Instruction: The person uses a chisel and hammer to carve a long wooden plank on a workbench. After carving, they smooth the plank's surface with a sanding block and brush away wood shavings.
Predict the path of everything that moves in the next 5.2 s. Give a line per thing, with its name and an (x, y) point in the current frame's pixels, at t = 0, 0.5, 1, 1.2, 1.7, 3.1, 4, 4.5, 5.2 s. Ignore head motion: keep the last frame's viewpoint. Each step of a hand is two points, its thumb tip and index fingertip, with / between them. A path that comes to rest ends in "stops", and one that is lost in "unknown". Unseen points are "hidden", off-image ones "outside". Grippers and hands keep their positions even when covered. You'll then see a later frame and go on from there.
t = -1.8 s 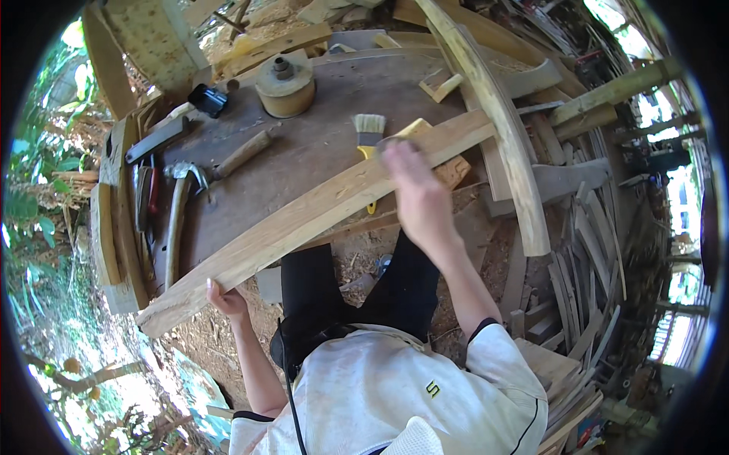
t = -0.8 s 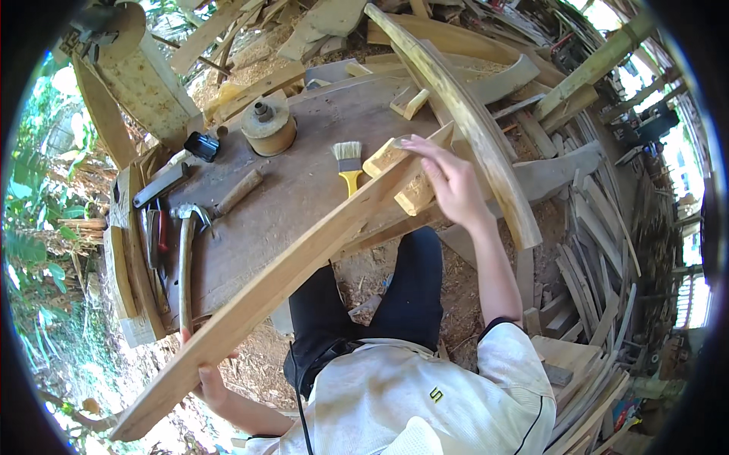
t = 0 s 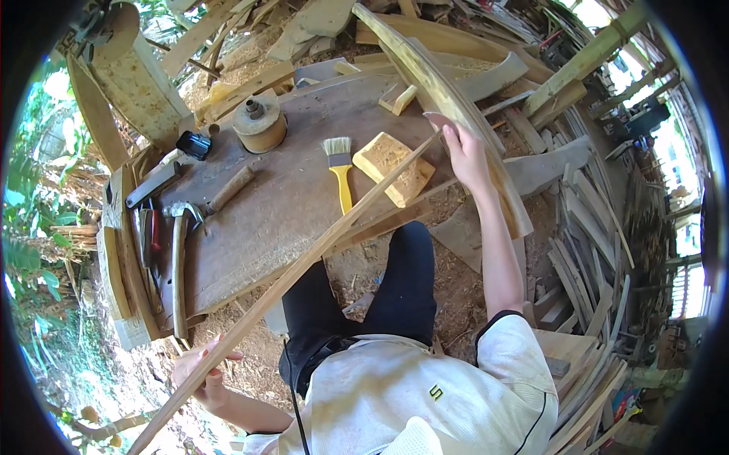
long wooden plank: (317, 250) (304, 251) (297, 252) (268, 243) (232, 242) (237, 252) (216, 277) (204, 288) (199, 288)
round sandpaper disc: (442, 123) (374, 151) (378, 153) (415, 155) (370, 191) (256, 190) (274, 162) (253, 196) (265, 160)
left hand: (204, 381)/(187, 347) (208, 379)/(186, 346) (190, 382)/(167, 353) (174, 398)/(148, 371) (198, 354)/(170, 307) (208, 348)/(191, 319) (161, 448)/(142, 405) outside/(120, 432) outside/(118, 433)
right hand: (426, 131)/(419, 121) (384, 168)/(370, 153) (392, 173)/(379, 158) (413, 168)/(405, 153) (375, 202)/(366, 189) (263, 223)/(240, 208) (272, 191)/(257, 181) (260, 200)/(249, 189) (272, 162)/(265, 154)

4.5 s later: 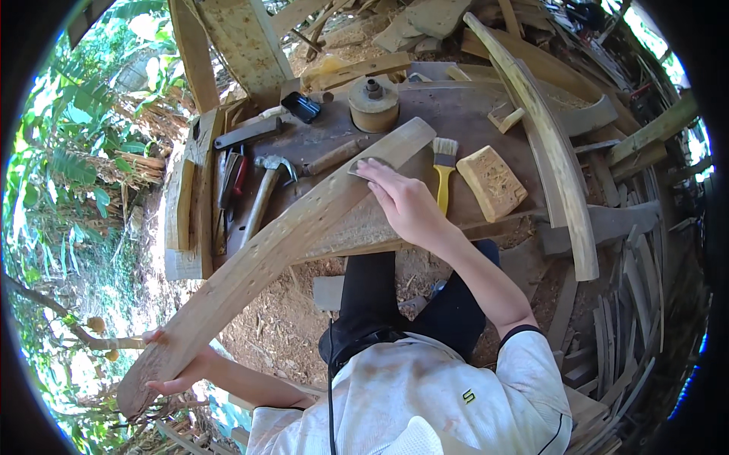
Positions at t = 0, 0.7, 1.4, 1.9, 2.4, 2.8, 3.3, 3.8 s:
long wooden plank: (285, 240) (278, 239) (283, 239) (277, 241) (301, 228) (315, 223) (358, 204) (361, 206)
round sandpaper disc: (370, 169) (386, 139) (410, 129) (358, 156) (396, 148) (340, 193) (379, 164) (381, 163)
left hand: (148, 388)/(134, 346) (141, 387)/(130, 346) (145, 386)/(131, 351) (146, 388)/(131, 355) (169, 372)/(152, 349) (204, 358)/(195, 322) (303, 286)/(316, 279) (250, 353)/(267, 325)
right hand: (376, 175)/(367, 161) (393, 143)/(387, 134) (394, 147)/(387, 137) (373, 159)/(363, 147) (381, 170)/(371, 156) (346, 204)/(335, 188) (374, 182)/(368, 167) (381, 173)/(376, 161)

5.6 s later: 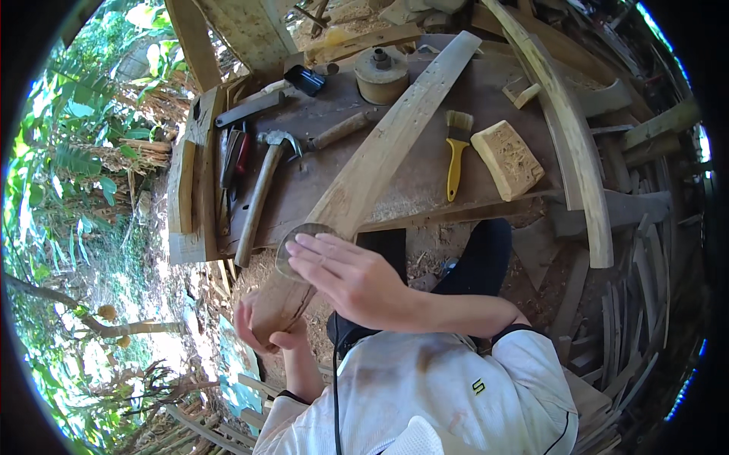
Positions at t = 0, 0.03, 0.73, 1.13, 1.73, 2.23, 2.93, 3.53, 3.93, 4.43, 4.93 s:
long wooden plank: (374, 163) (372, 162) (343, 169) (325, 181) (318, 206) (329, 229) (324, 229) (323, 229) (325, 227) (335, 226) (340, 211)
round sandpaper disc: (308, 253) (304, 255) (343, 186) (336, 181) (359, 159) (392, 137) (442, 97) (443, 99) (402, 120) (412, 137) (434, 114)
left hand: (270, 340)/(226, 303) (265, 335)/(222, 300) (209, 376)/(168, 338) (181, 391)/(160, 363) (167, 414)/(156, 398) (174, 426)/(157, 414) (171, 426)/(154, 414) (173, 425)/(156, 413) (174, 423)/(159, 411) (171, 415)/(157, 402) (176, 406)/(163, 393)
right hand: (319, 281)/(297, 257) (317, 284)/(296, 260) (348, 195)/(335, 178) (346, 182)/(338, 169) (361, 169)/(357, 158) (397, 151)/(388, 138) (431, 109)/(428, 103) (436, 108)/(431, 103) (416, 118)/(408, 112) (427, 133)/(417, 121) (426, 140)/(417, 123)

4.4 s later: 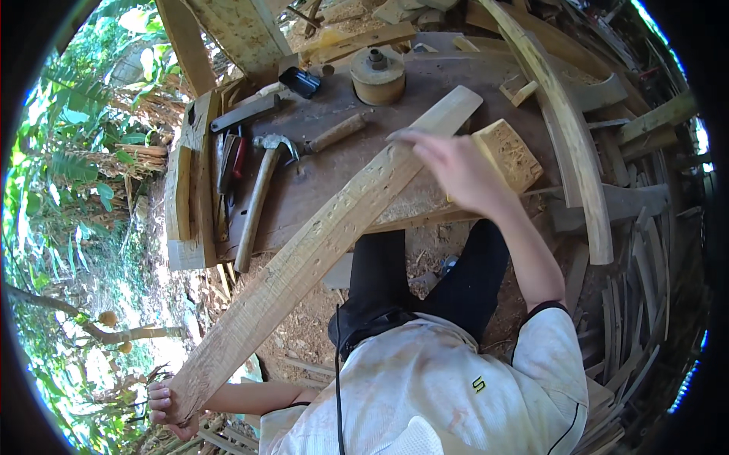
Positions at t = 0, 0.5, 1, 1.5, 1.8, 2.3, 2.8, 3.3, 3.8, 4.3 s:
long wooden plank: (333, 227) (337, 213) (334, 207) (352, 184) (357, 177) (361, 167) (360, 167) (345, 168) (352, 167) (372, 150)
round sandpaper disc: (409, 138) (431, 113) (375, 169) (396, 144) (376, 152) (297, 254) (275, 280) (323, 192) (320, 161) (356, 152)
left hand: (176, 423)/(162, 411) (181, 415)/(167, 402) (187, 407)/(175, 391) (210, 372)/(193, 346) (242, 350)/(203, 325) (242, 338)/(195, 329) (233, 349)/(191, 340) (210, 392)/(176, 380) (240, 413)/(180, 431) (302, 311)/(247, 287)
right hand: (425, 133)/(413, 120) (424, 140)/(414, 123) (395, 176)/(383, 157) (395, 168)/(386, 151) (377, 187)/(364, 165) (326, 272)/(299, 252) (302, 298)/(274, 277) (344, 201)/(333, 178) (339, 190)/(321, 170) (357, 183)/(350, 166)

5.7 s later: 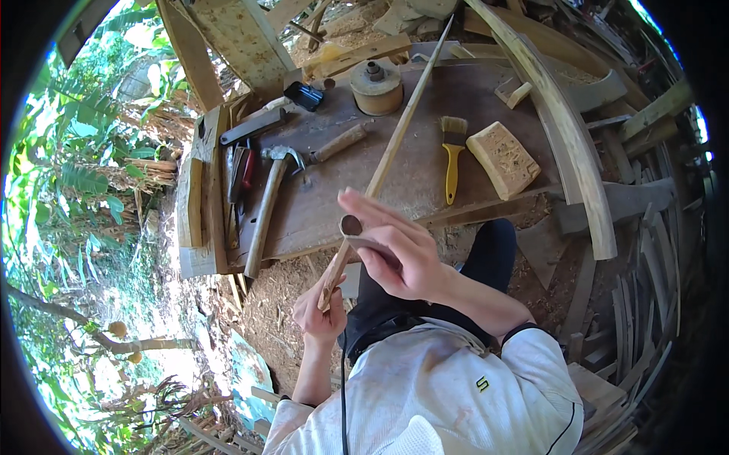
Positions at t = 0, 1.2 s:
long wooden plank: (380, 174) (393, 163)
round sandpaper disc: (362, 233) (347, 247)
left hand: (333, 285)/(328, 267) (351, 286)/(342, 271)
right hand: (354, 257)/(359, 243) (337, 285)/(344, 253)

